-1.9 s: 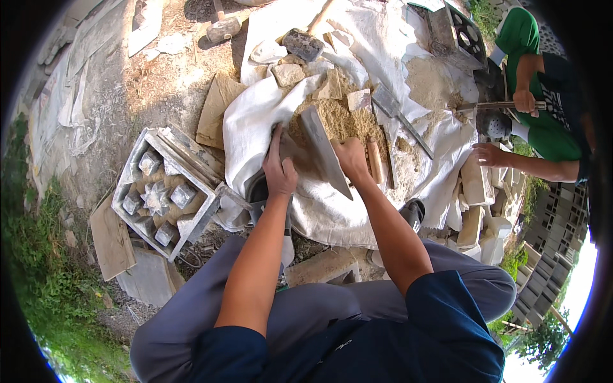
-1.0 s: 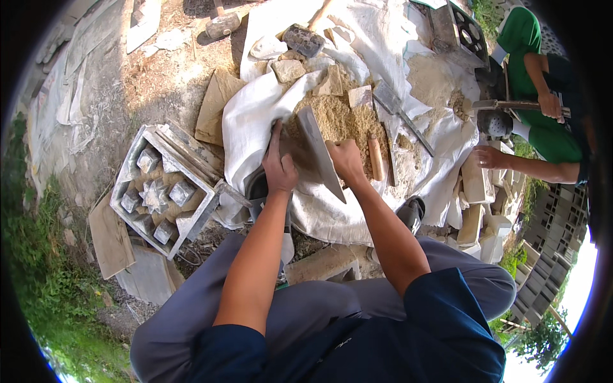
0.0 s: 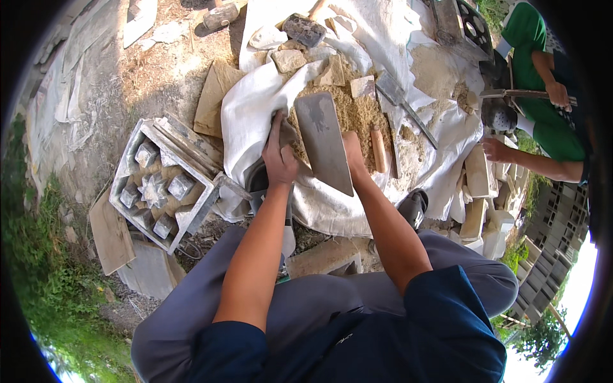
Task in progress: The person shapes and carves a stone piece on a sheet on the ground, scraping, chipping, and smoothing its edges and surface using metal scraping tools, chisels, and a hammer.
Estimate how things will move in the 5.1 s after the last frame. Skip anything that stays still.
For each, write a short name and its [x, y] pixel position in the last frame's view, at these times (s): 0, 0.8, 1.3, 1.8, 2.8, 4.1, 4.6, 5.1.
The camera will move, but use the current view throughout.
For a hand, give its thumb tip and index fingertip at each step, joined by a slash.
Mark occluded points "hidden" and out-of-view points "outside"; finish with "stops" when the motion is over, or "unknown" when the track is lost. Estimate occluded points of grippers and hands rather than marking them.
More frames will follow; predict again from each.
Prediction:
square metal plastering trowel: [324, 143] [364, 140] [331, 140] [331, 136] [331, 150] [405, 139] [400, 138] [307, 76]
left hand: [283, 149]/[280, 117] [284, 143]/[281, 112] [285, 144]/[279, 114] [288, 138]/[280, 114] [284, 136]/[277, 114] [316, 147]/[308, 124] [303, 142]/[293, 120] [280, 142]/[273, 123]
right hand: [326, 133]/[334, 149] [365, 141]/[377, 152] [338, 141]/[351, 129] [335, 137]/[348, 127] [331, 151]/[344, 138] [406, 138]/[401, 132] [401, 138]/[388, 132] [320, 71]/[317, 80]

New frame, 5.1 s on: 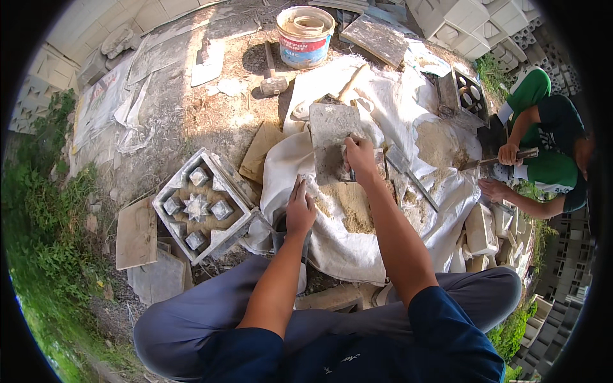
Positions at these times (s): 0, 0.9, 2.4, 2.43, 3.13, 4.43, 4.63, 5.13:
square metal plastering trowel: [335, 142] [299, 106] stops
wooden-handled scraper: [380, 185] [378, 181] [374, 191] [374, 191] [390, 209] [384, 196] [384, 196] [396, 185]
small tan stone piece: [355, 142] [355, 142] [355, 142] [355, 142] [355, 142] [357, 146] [360, 151] [323, 170]
left hand: [307, 195]/[303, 179] [323, 196]/[315, 176] [328, 205]/[323, 184] [328, 205]/[323, 184] [334, 189]/[336, 184] [359, 154]/[344, 146] [362, 159]/[349, 149] [325, 171]/[318, 158]
right hand: [345, 140]/[342, 147] [373, 192]/[382, 198] [372, 204]/[373, 206] [371, 208]/[372, 210] [383, 220]/[379, 227] [379, 208]/[376, 217] [379, 208]/[374, 217] [387, 200]/[390, 195]

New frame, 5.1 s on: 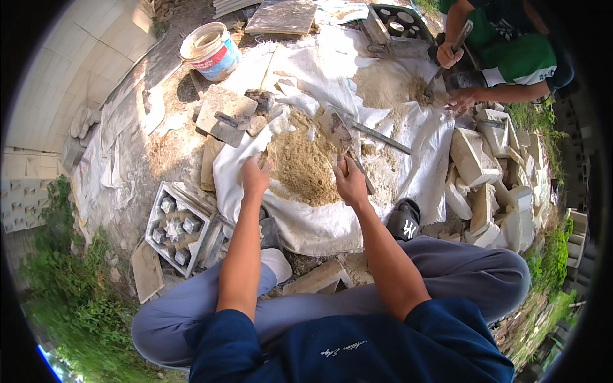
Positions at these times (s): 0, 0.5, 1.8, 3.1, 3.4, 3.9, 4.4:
wooden-handled scraper: [340, 146] [326, 143] [313, 120] stops
flat-bladed metal chisel: [362, 170] [362, 170] [356, 159] [335, 155] [337, 136] [335, 160] [330, 190]
small tan stone piece: [263, 161] [276, 156] [300, 153] [308, 171] [311, 170] [313, 172] [308, 165]
left hand: [271, 161]/[262, 152] [277, 160]/[268, 148] [297, 156]/[293, 143] [308, 176]/[311, 169] [307, 177]/[309, 168] [310, 176]/[313, 169] [304, 173]/[308, 160]
right hand: [338, 164]/[343, 158] [326, 160]/[330, 148] [380, 156]/[381, 153] [349, 120]/[349, 146] [364, 93]/[364, 131] [342, 141]/[339, 158] [353, 193]/[340, 192]

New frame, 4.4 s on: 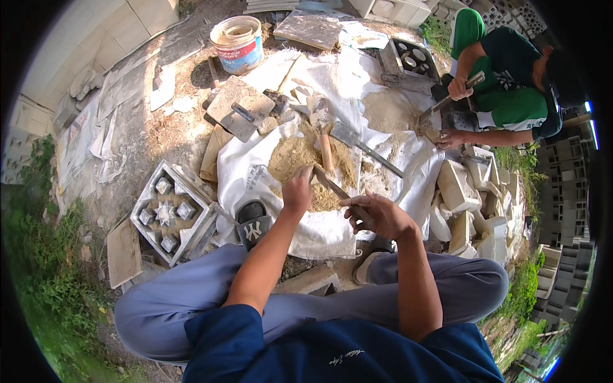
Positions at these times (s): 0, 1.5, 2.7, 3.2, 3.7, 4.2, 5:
flat-bladed metal chisel: [340, 193] [320, 162] [326, 152] [337, 141] [325, 151] [320, 166] [329, 136]
small tan stone piece: [309, 171] [296, 168] stops
left hand: [304, 179]/[310, 167] [297, 177]/[289, 159] stops
right hand: [359, 200]/[345, 198] [327, 184]/[326, 203] [332, 173]/[324, 194] [340, 162]/[328, 187] [329, 172]/[327, 199] [326, 184]/[327, 209] [332, 158]/[324, 184]

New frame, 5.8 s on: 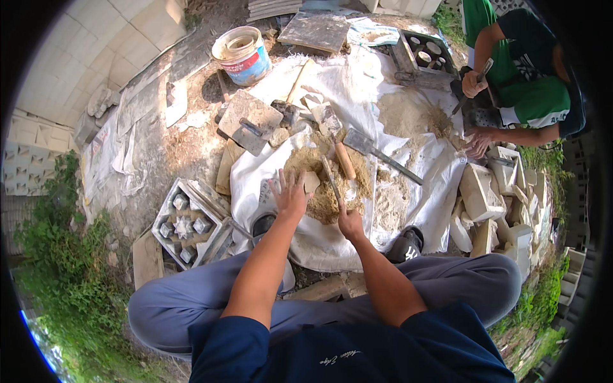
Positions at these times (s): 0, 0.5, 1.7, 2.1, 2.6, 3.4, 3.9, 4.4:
flat-bladed metal chisel: [334, 187] [333, 179] [345, 180] [340, 176] [338, 186] [354, 179] [353, 179] [367, 183]
right hand: [339, 199]/[344, 221] [339, 199]/[341, 217] [347, 201]/[349, 220] [348, 193]/[350, 217] [346, 202]/[351, 225] [358, 199]/[360, 223] [361, 198]/[364, 219] [368, 195]/[369, 216]

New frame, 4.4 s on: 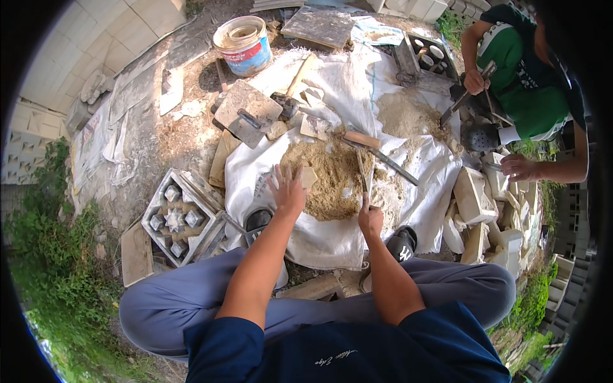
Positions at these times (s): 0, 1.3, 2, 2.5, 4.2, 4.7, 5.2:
flat-bladed metal chisel: [364, 182] [336, 188] [336, 190] [328, 189] [332, 184] [332, 184] [349, 176]
right hand: [365, 193]/[364, 214] [340, 207]/[343, 226] [343, 204]/[345, 225] [338, 203]/[342, 219] [339, 197]/[342, 219] [339, 198]/[342, 219] [353, 188]/[353, 210]

